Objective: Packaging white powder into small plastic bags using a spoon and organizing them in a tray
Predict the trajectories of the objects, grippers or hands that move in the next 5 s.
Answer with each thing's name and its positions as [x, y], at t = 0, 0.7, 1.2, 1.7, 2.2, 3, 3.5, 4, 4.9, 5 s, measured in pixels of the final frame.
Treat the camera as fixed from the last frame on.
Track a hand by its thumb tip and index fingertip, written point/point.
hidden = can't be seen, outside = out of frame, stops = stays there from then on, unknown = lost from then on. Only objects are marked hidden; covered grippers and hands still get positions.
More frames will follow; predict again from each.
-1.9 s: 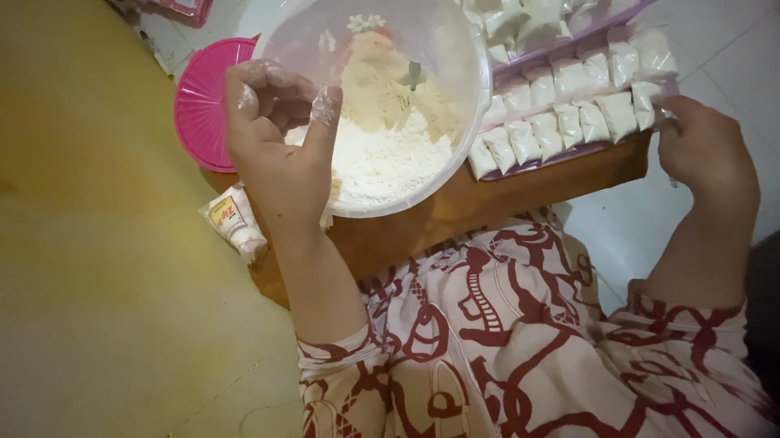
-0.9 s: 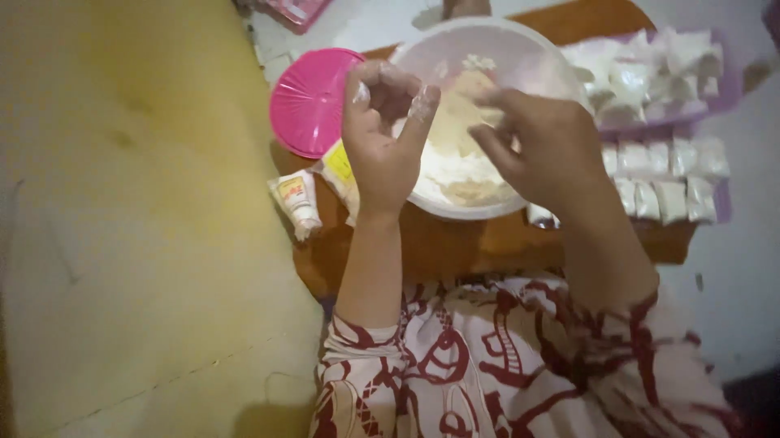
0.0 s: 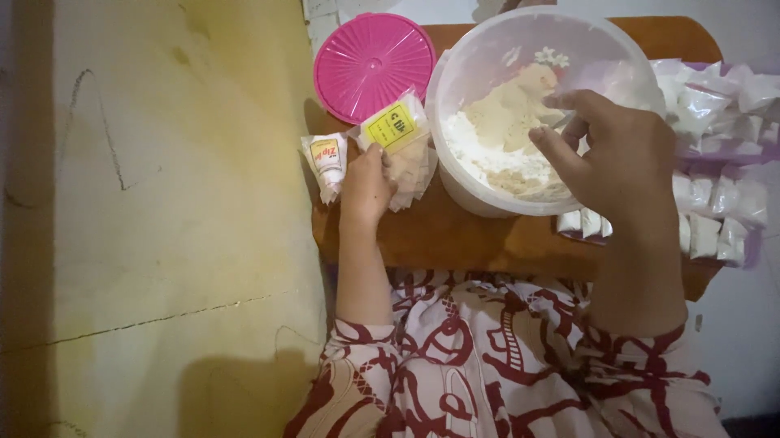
small clear plastic bag: hidden [358, 143] [546, 84] [560, 87] [564, 76] [551, 95] [549, 86] [573, 62] [556, 83] [553, 84]
left hand: [389, 190]/[385, 170] [359, 154]/[360, 132] [528, 96]/[523, 87] [536, 97]/[533, 84] [541, 86]/[533, 87] [545, 93]/[537, 83] [530, 89]/[527, 68] [561, 115]/[576, 32] [563, 111]/[547, 66] [557, 120]/[549, 67]
right hand: [543, 130]/[555, 98] [533, 134]/[547, 100] [592, 101]/[609, 34] [592, 80]/[622, 32] [583, 83]/[609, 47] [555, 101]/[562, 88] [566, 98]/[580, 96] [579, 85]/[589, 88] [556, 105]/[552, 118] [548, 109]/[553, 125]

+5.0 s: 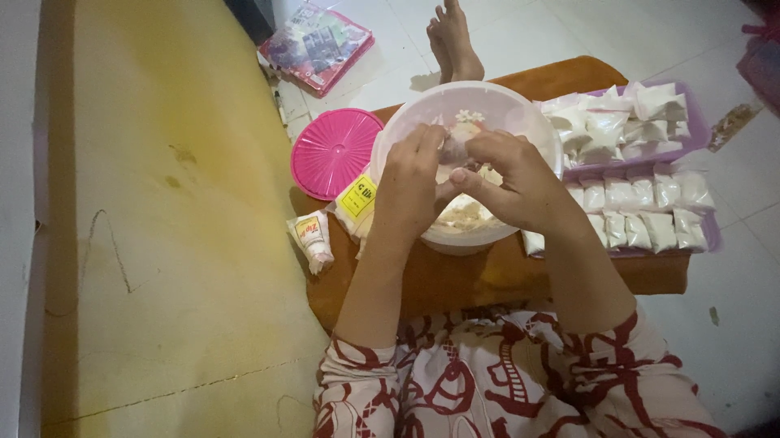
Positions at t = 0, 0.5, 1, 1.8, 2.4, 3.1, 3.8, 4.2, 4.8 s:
small clear plastic bag: [452, 150] [452, 148] [446, 150] [418, 147] [409, 148] [405, 153] [405, 153] [402, 153] [439, 152]
long metal spoon: hidden hidden hidden [500, 156] [479, 148] [452, 138] [458, 142] [457, 135] [541, 95]
left hand: [467, 174]/[449, 137] [468, 179]/[442, 139] [466, 172]/[437, 139] [449, 155]/[419, 147] [446, 151]/[416, 139] [438, 157]/[410, 131] [439, 156]/[411, 132] [438, 154]/[409, 135] [461, 169]/[422, 139]
right hand: [448, 170]/[461, 179] [451, 177]/[456, 172] [452, 187]/[448, 166] [516, 178]/[523, 152] [478, 171]/[477, 175] [465, 123]/[469, 124] [471, 140]/[470, 130] [480, 120]/[479, 118] [635, 56]/[629, 55]

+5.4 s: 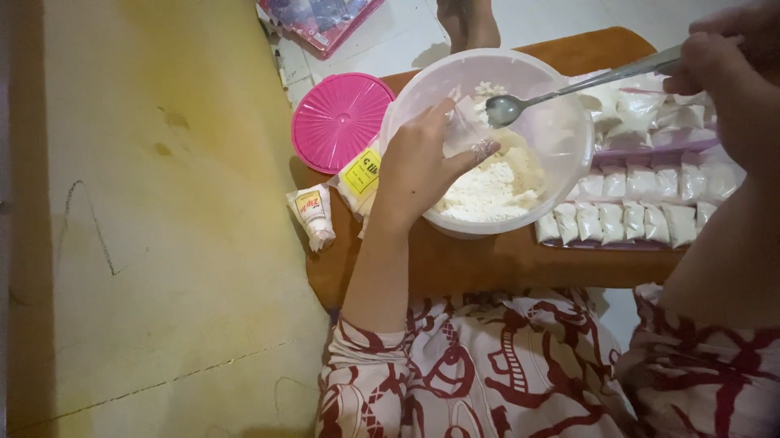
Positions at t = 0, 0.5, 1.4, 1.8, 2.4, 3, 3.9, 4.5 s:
small clear plastic bag: [464, 127] [457, 119] [451, 112] [450, 112] [450, 116] [451, 115] [448, 118] [470, 129]
long metal spoon: [585, 84] [525, 127] [488, 99] [485, 99] hidden hidden [492, 98] [602, 78]
left hand: [493, 149]/[454, 104] [490, 140]/[441, 98] [484, 131]/[433, 91] [479, 131]/[431, 91] [472, 138]/[431, 91] [484, 133]/[444, 95] [479, 137]/[434, 96] [491, 159]/[461, 106]
right hand: [708, 36]/[705, 26] [601, 131]/[620, 130] [505, 86]/[502, 84] [496, 97]/[493, 83] [492, 110]/[485, 106] [491, 107]/[485, 86] [525, 79]/[526, 60] [723, 47]/[723, 20]

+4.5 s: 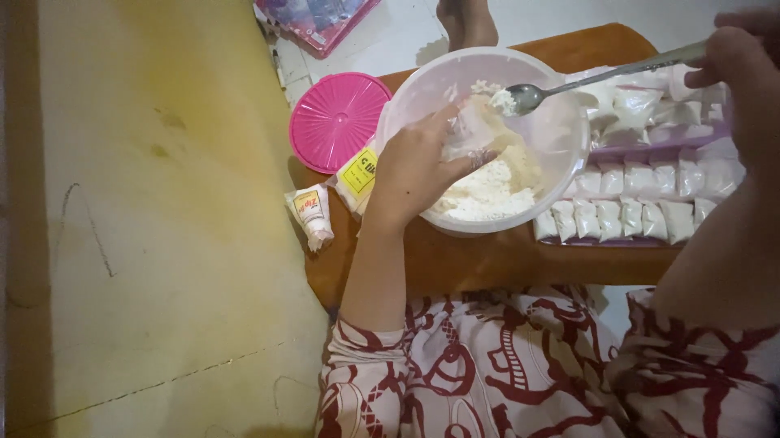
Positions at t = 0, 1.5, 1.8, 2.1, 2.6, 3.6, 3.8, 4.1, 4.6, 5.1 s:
small clear plastic bag: [470, 127] [457, 117] [451, 116] [445, 113] [443, 112] [438, 115] stops
long metal spoon: [603, 75] [581, 114] [584, 88] [501, 84] [483, 97] [484, 103] [485, 102] [484, 105] [479, 110] [494, 101]
left hand: [492, 156]/[462, 103] [487, 139]/[448, 102] [479, 134]/[453, 106] [477, 127]/[453, 111] [480, 135]/[452, 99] [479, 135]/[445, 89] [480, 135]/[448, 94] [481, 136]/[444, 89] stops
right hand: [725, 43]/[725, 16] [715, 127]/[712, 148] [677, 69]/[696, 67] [538, 50]/[538, 43] [504, 81]/[499, 75] [507, 84]/[504, 82] [505, 81]/[501, 73] [507, 94]/[498, 81] [497, 104]/[486, 92] [535, 72]/[525, 59]

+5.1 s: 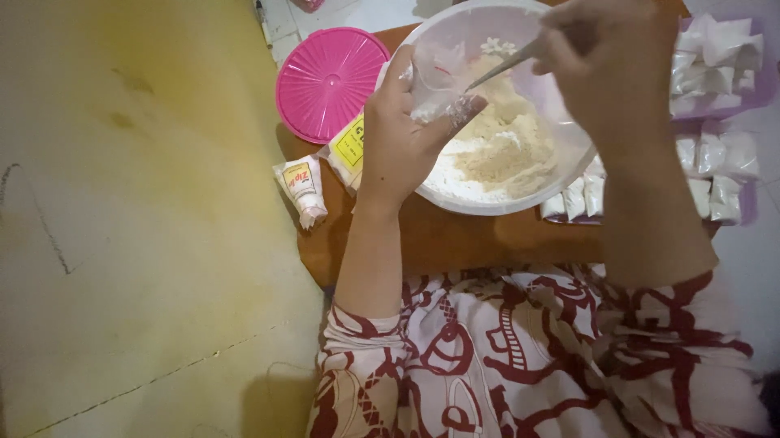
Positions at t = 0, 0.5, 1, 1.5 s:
small clear plastic bag: [438, 83] [442, 82] [474, 98] [471, 94]
long metal spoon: [500, 68] [577, 52] [600, 39] [587, 79]
left hand: [484, 105]/[444, 49] [484, 103]/[445, 83] [498, 128]/[459, 63] [499, 121]/[453, 77]
right hand: [548, 35]/[538, 18] [677, 25]/[678, 20] [736, 1]/[717, 2] [725, 59]/[730, 48]

